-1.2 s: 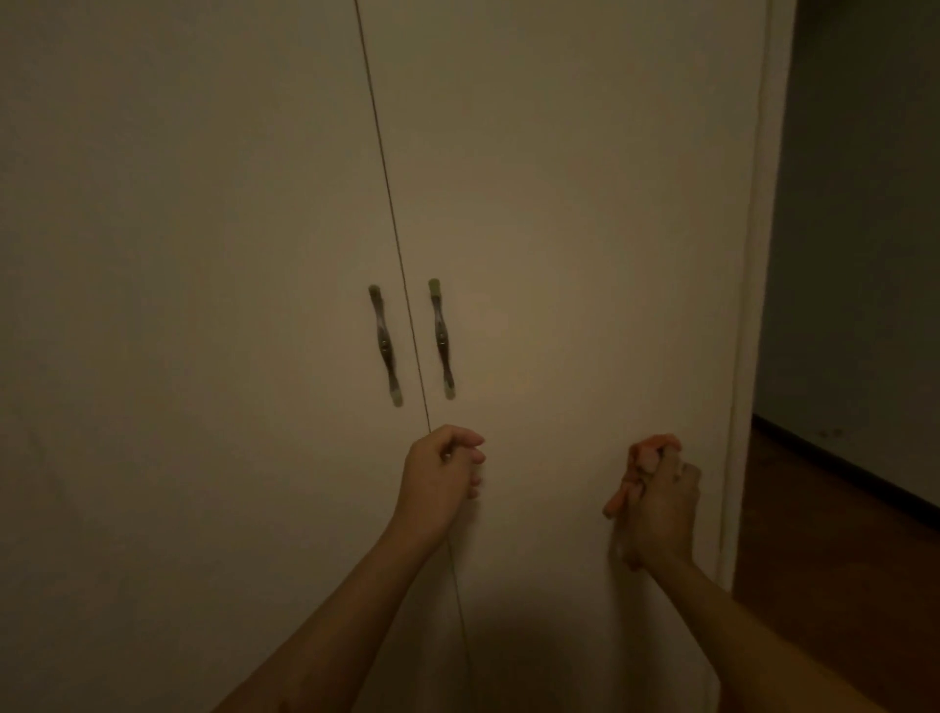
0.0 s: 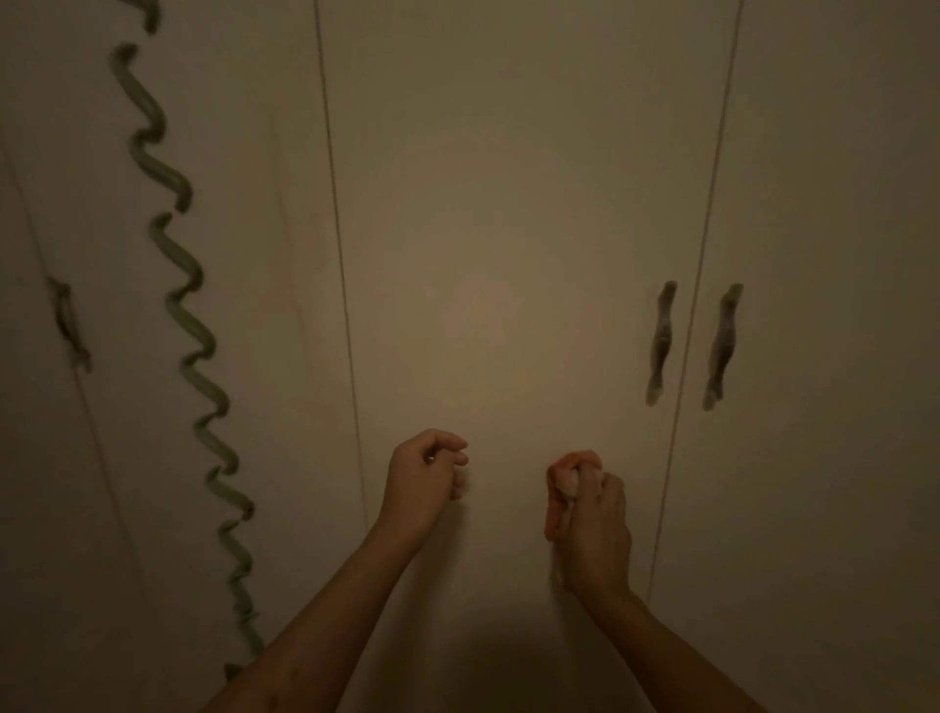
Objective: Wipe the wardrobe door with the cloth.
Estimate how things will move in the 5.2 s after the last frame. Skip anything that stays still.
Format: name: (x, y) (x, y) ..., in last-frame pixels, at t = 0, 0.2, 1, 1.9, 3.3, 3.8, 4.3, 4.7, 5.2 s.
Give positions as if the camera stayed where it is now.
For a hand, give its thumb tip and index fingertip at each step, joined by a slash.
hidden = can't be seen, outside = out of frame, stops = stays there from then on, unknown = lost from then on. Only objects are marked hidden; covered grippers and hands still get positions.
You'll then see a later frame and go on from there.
pink and white cloth: (570, 487) (513, 482) (420, 530) (513, 299) (815, 361) (711, 496) (754, 385) (805, 379) (840, 409)
left hand: (440, 457)/(464, 450) (401, 458)/(424, 450) (328, 457)/(350, 450) (419, 356)/(448, 349) (671, 317)/(709, 315) (655, 344)/(694, 341) (793, 337)/(668, 295) (844, 310)/(825, 293) (903, 336)/(877, 342)
right hand: (569, 499)/(577, 469) (502, 514)/(515, 469) (403, 574)/(392, 540) (522, 334)/(502, 298) (811, 408)/(827, 336) (712, 501)/(685, 476) (743, 359)/(743, 323) (798, 344)/(779, 308) (899, 344)/(863, 345)

